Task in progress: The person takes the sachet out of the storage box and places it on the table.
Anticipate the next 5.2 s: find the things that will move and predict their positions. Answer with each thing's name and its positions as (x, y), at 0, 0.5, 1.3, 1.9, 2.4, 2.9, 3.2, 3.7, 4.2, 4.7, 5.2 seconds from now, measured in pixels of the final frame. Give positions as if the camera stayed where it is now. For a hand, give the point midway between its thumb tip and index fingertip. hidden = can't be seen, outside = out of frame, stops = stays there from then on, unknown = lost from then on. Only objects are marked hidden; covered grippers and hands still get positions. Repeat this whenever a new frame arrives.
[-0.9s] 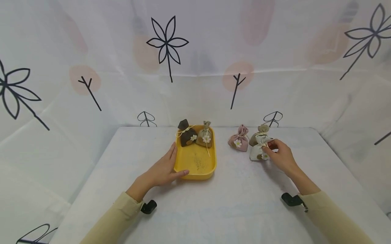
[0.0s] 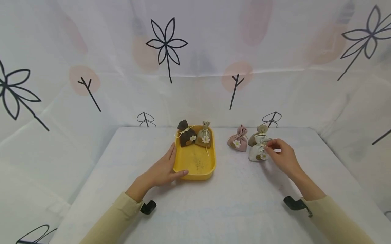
right hand: (273, 146) (264, 145) (247, 145) (234, 142) (226, 140) (218, 138) (214, 135) (212, 131) (211, 131) stops

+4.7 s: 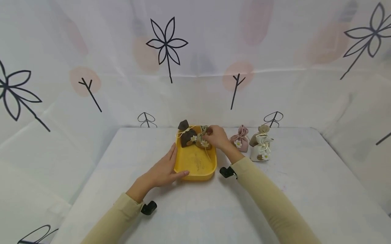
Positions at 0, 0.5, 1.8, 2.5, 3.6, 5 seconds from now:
tan sachet with white flower: (203, 140) (203, 139) (205, 136) (212, 137) (232, 143) (239, 153)
right hand: (210, 135) (210, 134) (214, 130) (220, 131) (240, 137) (250, 148)

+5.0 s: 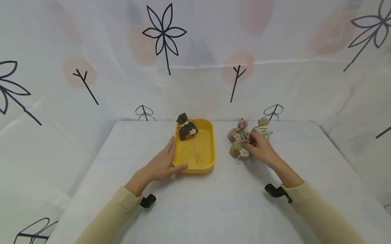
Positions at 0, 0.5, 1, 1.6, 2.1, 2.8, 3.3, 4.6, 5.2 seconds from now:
right hand: (250, 143) (252, 140) (256, 141) (252, 138) (240, 131) (223, 122) (211, 114) (194, 119) (193, 124)

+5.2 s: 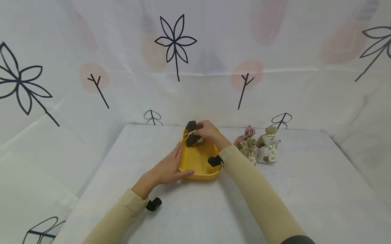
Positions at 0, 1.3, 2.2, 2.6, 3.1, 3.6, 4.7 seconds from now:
dark brown sachet: (192, 136) (195, 128) (202, 136) (207, 141) (218, 146) (232, 155) (261, 168)
right hand: (200, 130) (204, 124) (213, 130) (218, 135) (229, 141) (243, 151) (271, 164)

